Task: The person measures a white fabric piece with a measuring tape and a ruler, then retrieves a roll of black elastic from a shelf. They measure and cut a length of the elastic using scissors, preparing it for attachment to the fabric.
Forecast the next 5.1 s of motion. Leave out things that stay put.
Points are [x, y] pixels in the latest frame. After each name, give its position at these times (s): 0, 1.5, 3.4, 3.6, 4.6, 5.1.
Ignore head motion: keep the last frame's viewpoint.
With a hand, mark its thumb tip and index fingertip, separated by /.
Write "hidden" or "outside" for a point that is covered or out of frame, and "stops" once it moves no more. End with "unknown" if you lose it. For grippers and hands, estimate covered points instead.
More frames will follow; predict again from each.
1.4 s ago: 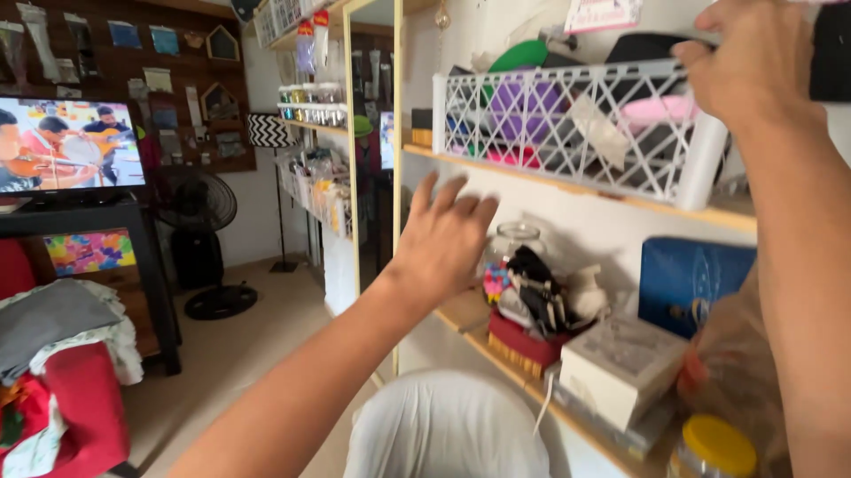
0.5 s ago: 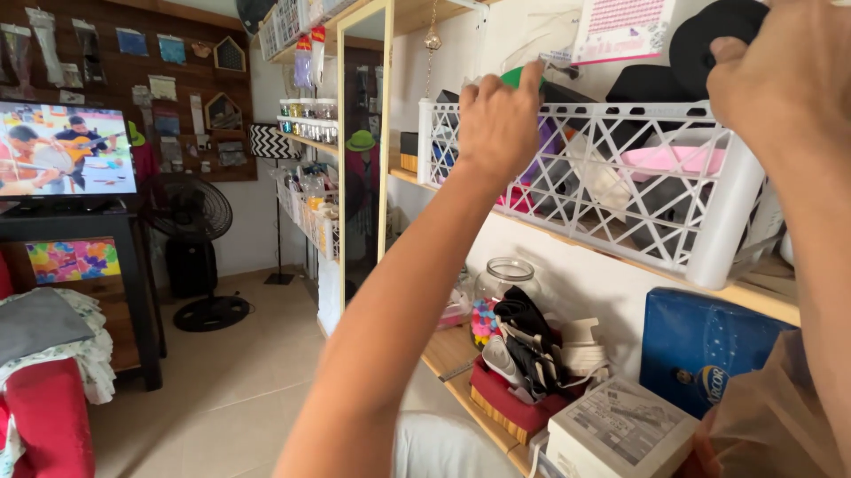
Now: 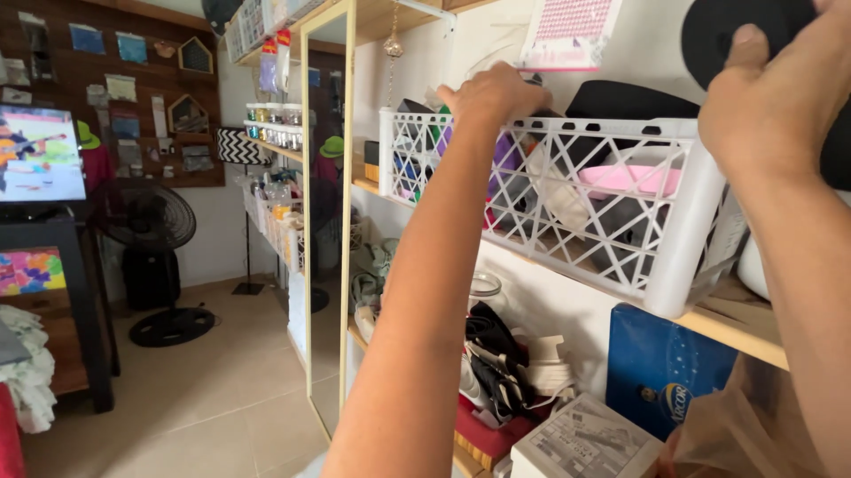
large black elastic roll: [545, 106] [505, 97] [236, 379] outside hidden hidden
smaller black elastic roll: [745, 37] [699, 110] hidden hidden hidden hidden
left hand: [549, 100]/[517, 94] [481, 56]/[466, 69] [179, 450]/[145, 388] outside unknown
right hand: [750, 26]/[805, 0] [752, 150]/[738, 119] [373, 400]/[269, 290] outside unknown

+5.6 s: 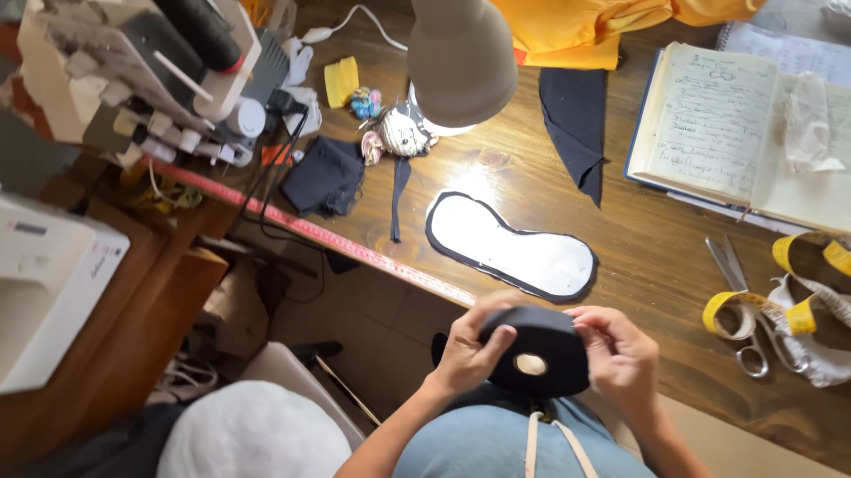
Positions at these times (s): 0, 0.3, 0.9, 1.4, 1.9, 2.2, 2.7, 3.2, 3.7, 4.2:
large black elastic roll: [535, 353] [503, 343] [457, 334] [614, 316] [665, 327] stops
left hand: [510, 329]/[512, 306] [481, 309]/[494, 305] [430, 284]/[425, 283] [398, 280]/[386, 286] [451, 286]/[451, 303] [442, 285]/[444, 292] [435, 273]/[437, 275] [419, 269]/[422, 278] [442, 274]/[447, 281] [433, 283]/[440, 290]
right hand: [582, 326]/[576, 325] [564, 313]/[560, 315] [621, 274]/[629, 275] [642, 299]/[647, 336] [550, 317]/[572, 290] [504, 328]/[506, 326] [538, 345]/[544, 351] [577, 368]/[586, 362] [630, 362]/[642, 366] [623, 359]/[677, 313]

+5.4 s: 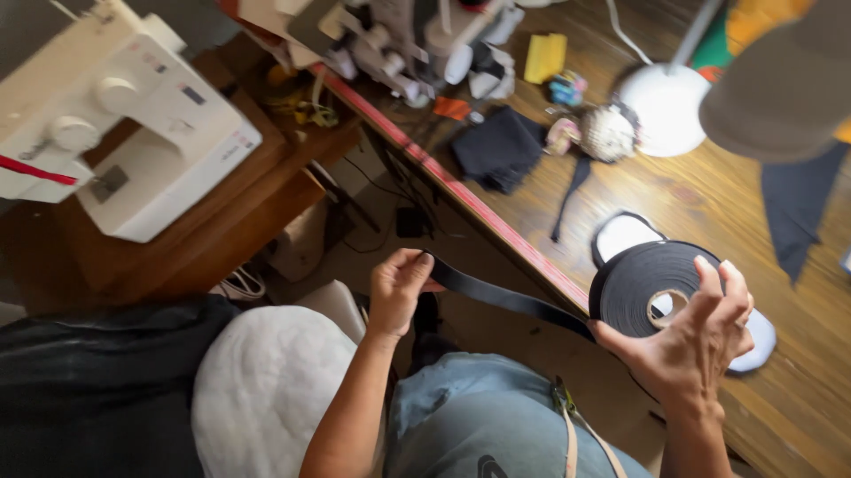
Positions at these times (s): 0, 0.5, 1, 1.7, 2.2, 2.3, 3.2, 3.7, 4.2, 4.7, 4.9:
large black elastic roll: [658, 303] [599, 234] [840, 376] outside stops
left hand: [428, 259]/[430, 263] [399, 197]/[394, 201] [479, 230]/[473, 231] [660, 196]/[648, 197] [682, 195]/[667, 180] [700, 213]/[689, 197] [781, 313]/[787, 307] [666, 207]/[647, 213] [692, 247]/[690, 211] [674, 219]/[674, 204] [682, 192]/[668, 190]
right hand: [601, 333]/[703, 265] [547, 236]/[640, 203] [781, 344]/outside outside outside outside [844, 320]/[835, 309] [720, 236]/[720, 243] [721, 234]/[721, 239] [740, 220]/[731, 227] [750, 227]/[738, 228]

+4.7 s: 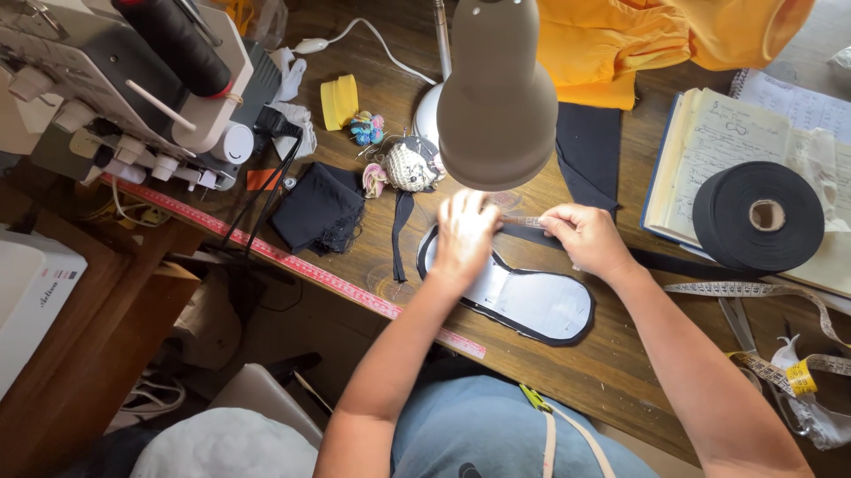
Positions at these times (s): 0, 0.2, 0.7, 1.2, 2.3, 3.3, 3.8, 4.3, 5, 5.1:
yellow and white measuring tape: [731, 289] [733, 290] [718, 289] [650, 300] [586, 233] [687, 293] [665, 294] [671, 286] [651, 282] [650, 298]
left hand: [500, 229]/[494, 216] [493, 206]/[484, 205] [537, 275]/[516, 234] [539, 279]/[520, 225] [551, 270]/[533, 222] [547, 284]/[532, 220] [546, 276]/[535, 221] [552, 272]/[537, 221] [543, 277]/[531, 223] [541, 277]/[530, 223]
right hand: [544, 221]/[540, 229] [555, 224]/[547, 226] [545, 231]/[539, 238] [593, 257]/[589, 260] [625, 262]/[636, 247] unknown

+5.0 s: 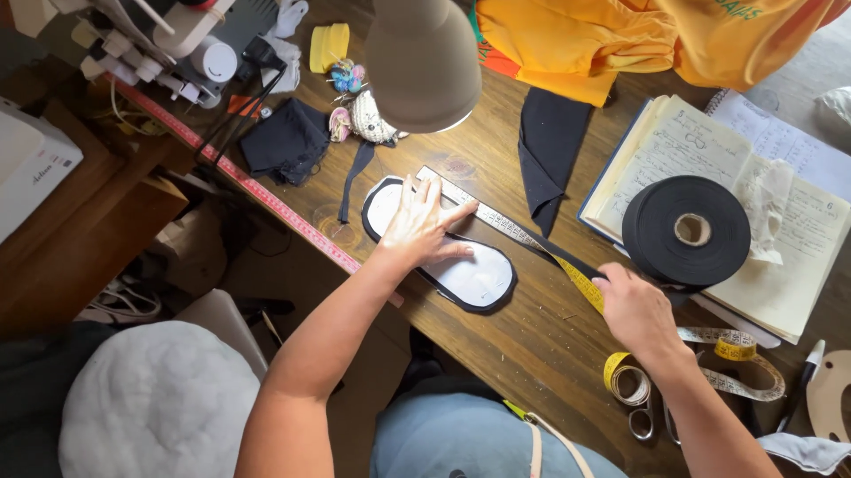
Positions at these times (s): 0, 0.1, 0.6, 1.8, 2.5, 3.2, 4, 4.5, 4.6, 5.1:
yellow and white measuring tape: [582, 284] [579, 298] [558, 260] [606, 291] [620, 287] [618, 293] [622, 295] [626, 300] [627, 301] [661, 361]
left hand: [476, 253]/[479, 201] [474, 253]/[478, 201] [473, 255]/[477, 202] [471, 255]/[476, 205] [470, 254]/[475, 203] [601, 276]/[612, 263] [606, 285]/[611, 262] [614, 280]/[616, 275] [613, 280]/[615, 279] [627, 282]/[621, 290]
right hand: [597, 282]/[600, 273] [594, 292]/[598, 284] [554, 280]/[564, 264] [624, 303]/[633, 298] [633, 293]/[644, 292] [634, 298]/[644, 301] [630, 298]/[642, 298] [629, 298]/[638, 299] [632, 301]/[639, 302] [671, 416]/[700, 413]

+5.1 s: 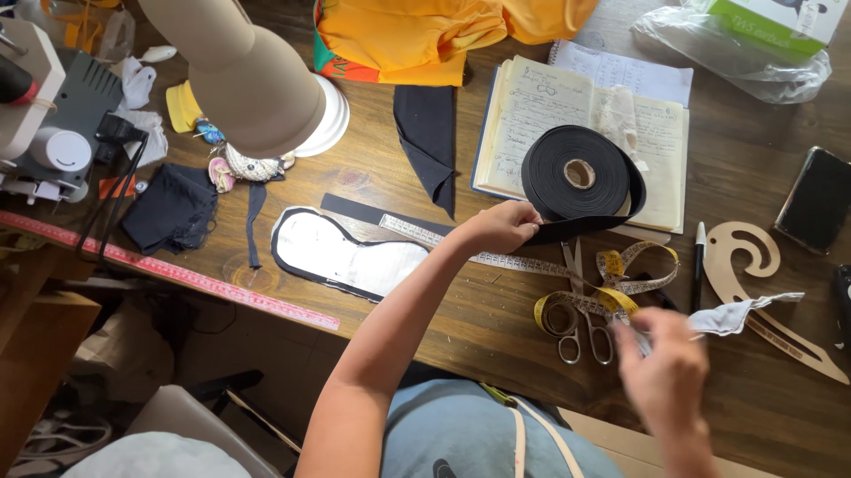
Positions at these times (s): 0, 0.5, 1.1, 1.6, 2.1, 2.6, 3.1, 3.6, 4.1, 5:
metal scissors: [580, 305] [592, 362] [577, 377] [536, 284] [541, 288] [680, 226] [650, 211] stops
black elastic strip: hidden hidden hidden hidden [401, 220] [374, 179] [461, 368] [619, 329] [567, 301] [567, 301]
left hand: [533, 226]/[531, 235] [529, 233]/[532, 238] [513, 233]/[518, 240] [505, 237]/[507, 246] [506, 239]/[506, 248] [411, 196]/[403, 176] [446, 320]/[425, 316] [415, 313]/[418, 259] [414, 325]/[411, 256] [411, 336]/[409, 253]
right hand: [608, 329]/[629, 316] [576, 409]/[586, 414] [598, 429]/[571, 415] [532, 308]/[531, 317] [531, 315]/[542, 321] [667, 269]/[679, 250] [482, 323]/[472, 281] [596, 318]/[586, 311] [419, 287]/[420, 283] [422, 305]/[429, 289]

